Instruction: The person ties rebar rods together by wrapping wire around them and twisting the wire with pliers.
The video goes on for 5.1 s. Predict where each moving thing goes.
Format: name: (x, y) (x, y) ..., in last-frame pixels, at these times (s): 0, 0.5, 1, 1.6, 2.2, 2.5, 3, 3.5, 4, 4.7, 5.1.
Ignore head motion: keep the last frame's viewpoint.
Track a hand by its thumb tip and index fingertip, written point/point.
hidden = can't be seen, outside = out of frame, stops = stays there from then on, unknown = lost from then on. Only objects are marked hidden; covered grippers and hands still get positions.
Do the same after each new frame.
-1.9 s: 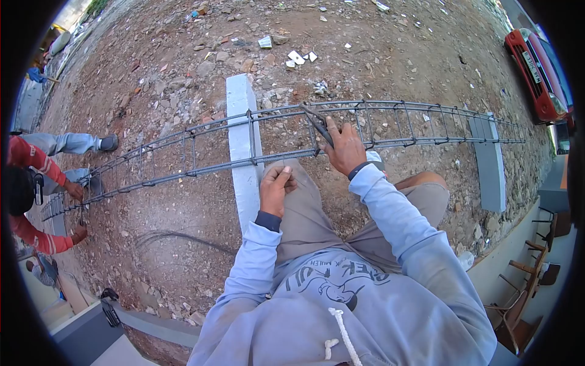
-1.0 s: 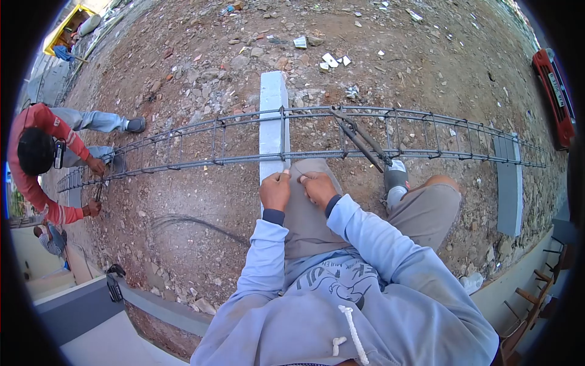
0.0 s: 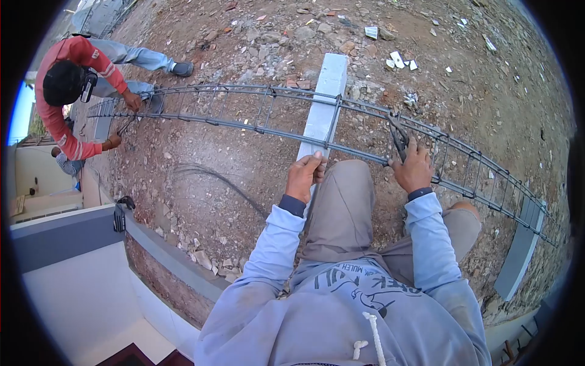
dark metal pliers: (399, 137) (411, 149) (407, 326) (439, 364) (392, 350) outside (180, 332) (74, 286) (70, 284) (127, 285) (124, 294)
piece of thin tie wire: (323, 163) (329, 195) (159, 317) outside (121, 334) (95, 301) (96, 306) (77, 301) (72, 270) (110, 243) (109, 240)
left hand: (318, 153)/(324, 162) (319, 181)/(330, 194) (141, 303)/(160, 309) outside (105, 325)/(115, 315) (87, 295)/(93, 290) (90, 303)/(95, 300) (70, 295)/(76, 292) (67, 265)/(71, 263) (109, 243)/(115, 246) (108, 241)/(112, 242)
right hand: (399, 160)/(418, 138) (421, 167)/(424, 145) (410, 353)/(426, 329) outside outside/(392, 358) outside (183, 353)/(200, 352) (84, 312)/(79, 292) (79, 311)/(76, 291) (117, 302)/(140, 302) (115, 310)/(134, 314)

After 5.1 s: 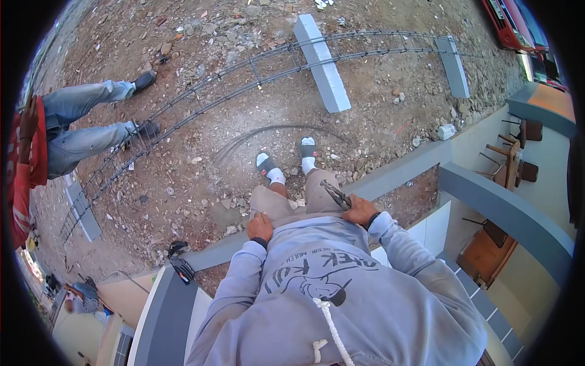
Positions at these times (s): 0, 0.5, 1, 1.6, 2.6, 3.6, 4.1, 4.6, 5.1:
dark metal pliers: (337, 196) (312, 119) (295, 99) stops
piece of thin tie wire: (261, 216) (266, 147) (265, 98) (267, 94) (260, 85) (258, 86) (258, 85) (258, 85) (262, 89)
left hand: (265, 213)/(262, 218) (259, 141)/(263, 148) (261, 93)/(263, 98) (258, 89)/(257, 91) (257, 79)/(254, 82) (255, 84)/(258, 84) (252, 83)/(254, 82) (250, 78)/(253, 80) (255, 81)/(256, 80)
right hand: (345, 215)/(351, 203) (321, 127)/(324, 116) (270, 98)/(268, 99) (275, 97)/(272, 97) (261, 85)/(262, 87) (260, 84)/(262, 88) (260, 85)/(262, 89) (261, 86)/(264, 89) (264, 92)/(265, 93)

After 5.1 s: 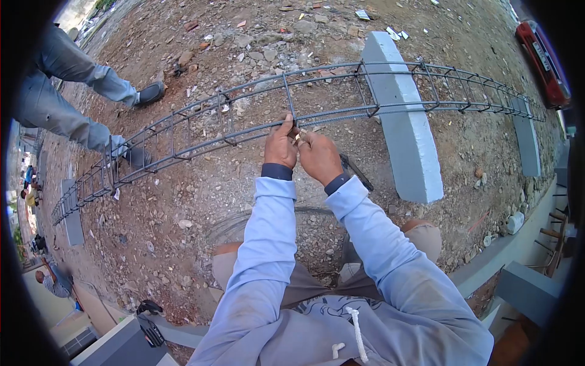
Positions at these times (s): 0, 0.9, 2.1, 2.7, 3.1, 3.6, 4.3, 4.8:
dark metal pliers: (355, 170) (341, 167) (346, 148) (320, 131) (324, 160) (331, 163) (318, 165) (319, 166)
piece of thin tie wire: (297, 135) (308, 141) (309, 166) (314, 177) (311, 166) (323, 159) (315, 158) (314, 164)
left hand: (287, 117)/(289, 117) (291, 119)/(304, 124) (298, 131)/(304, 128) (300, 134)/(305, 130) (295, 133)/(304, 135) (322, 133)/(326, 132) (308, 131)/(321, 133) (317, 126)/(319, 147)
right hand: (300, 142)/(303, 143) (337, 147)/(341, 150) (368, 174)/(371, 166) (361, 149)/(332, 121) (329, 172)/(334, 182) (341, 179)/(355, 160) (318, 199)/(334, 190) (320, 197)/(331, 187)

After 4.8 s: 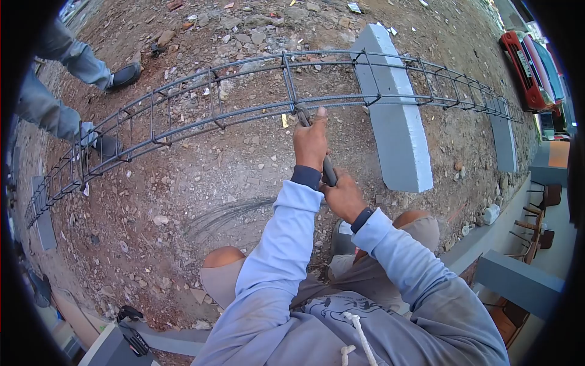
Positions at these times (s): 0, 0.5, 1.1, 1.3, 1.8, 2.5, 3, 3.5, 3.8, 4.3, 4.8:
dark metal pliers: (320, 154) (317, 159) (324, 149) (323, 150) (319, 152) (285, 146) (310, 89) (305, 78) (308, 100) (338, 68) (352, 67)
piece of thin tie wire: (318, 151) (316, 157) hidden hidden hidden (293, 187) (286, 174) (267, 173) (265, 168) (270, 164) (277, 160)
left hand: (321, 110)/(320, 133) (310, 114)/(327, 123) (324, 117)/(330, 138) (324, 119)/(327, 138) (316, 120)/(317, 133) (263, 125)/(275, 126) (274, 131)/(278, 136) (236, 133)/(245, 137) (235, 134)/(244, 139) (237, 130)/(246, 135) (242, 126)/(253, 130)
right hand: (321, 187)/(330, 176) (325, 181)/(310, 191) (329, 182)/(343, 168) (324, 178)/(340, 170) (311, 186)/(312, 189) (310, 151)/(304, 161) (332, 86)/(342, 89) (312, 101)/(317, 84) (317, 99)/(321, 85) (368, 97)/(370, 82) (397, 81)/(388, 62)

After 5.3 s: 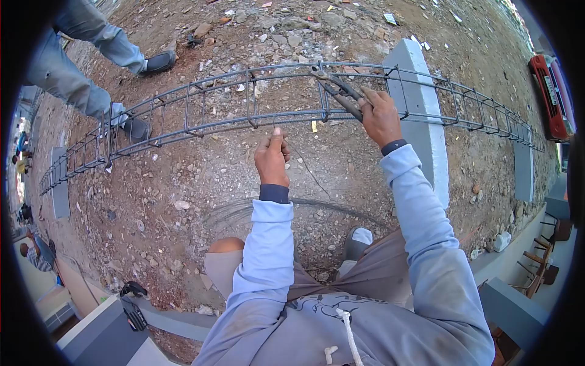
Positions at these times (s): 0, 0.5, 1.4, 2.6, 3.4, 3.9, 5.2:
piece of thin tie wire: (304, 165) (278, 159) (255, 130) (253, 129) (258, 134) (243, 132) (283, 159)
left hand: (277, 131)/(284, 136) (266, 138)/(271, 142) (242, 109)/(239, 120) (246, 124)/(249, 122) (243, 113)/(243, 120) (239, 115)/(242, 118) (246, 125)/(255, 128)
right hand: (365, 101)/(365, 90) (289, 162)/(284, 161) (258, 130)/(255, 137) (254, 131)/(254, 135) (261, 139)/(262, 136) (239, 125)/(241, 121) (360, 119)/(362, 92)

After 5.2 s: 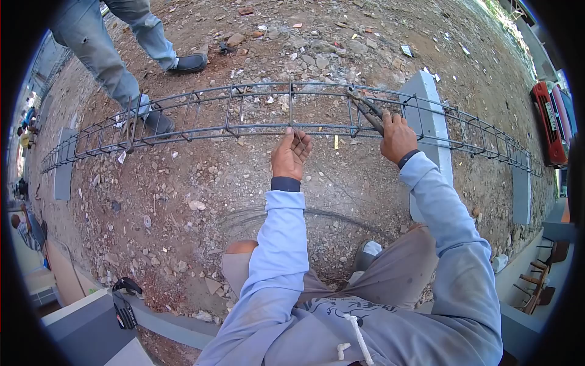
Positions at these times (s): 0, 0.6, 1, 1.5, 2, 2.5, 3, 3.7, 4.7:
dark metal pliers: (369, 110) (331, 132) (323, 128) (314, 138) (308, 169) (308, 171) (300, 179) (285, 166) (333, 142)
piece of thin tie wire: (318, 165) (324, 169) (324, 168) (304, 179) (304, 161) hidden hidden hidden (303, 190)
left hand: (288, 130)/(296, 134) (284, 138)/(285, 134) (276, 135)/(282, 133) (276, 131)/(289, 134) (307, 135)/(312, 140) (309, 134)/(309, 146) (302, 143)/(306, 156) (307, 150)/(282, 163) (283, 164)/(282, 163)
right hand: (385, 137)/(389, 114) (352, 150)/(342, 136) (348, 145)/(331, 121) (334, 156)/(330, 135) (312, 181)/(303, 192) (311, 199)/(321, 195) (302, 197)/(297, 209) (276, 200)/(272, 204) (345, 170)/(349, 149)

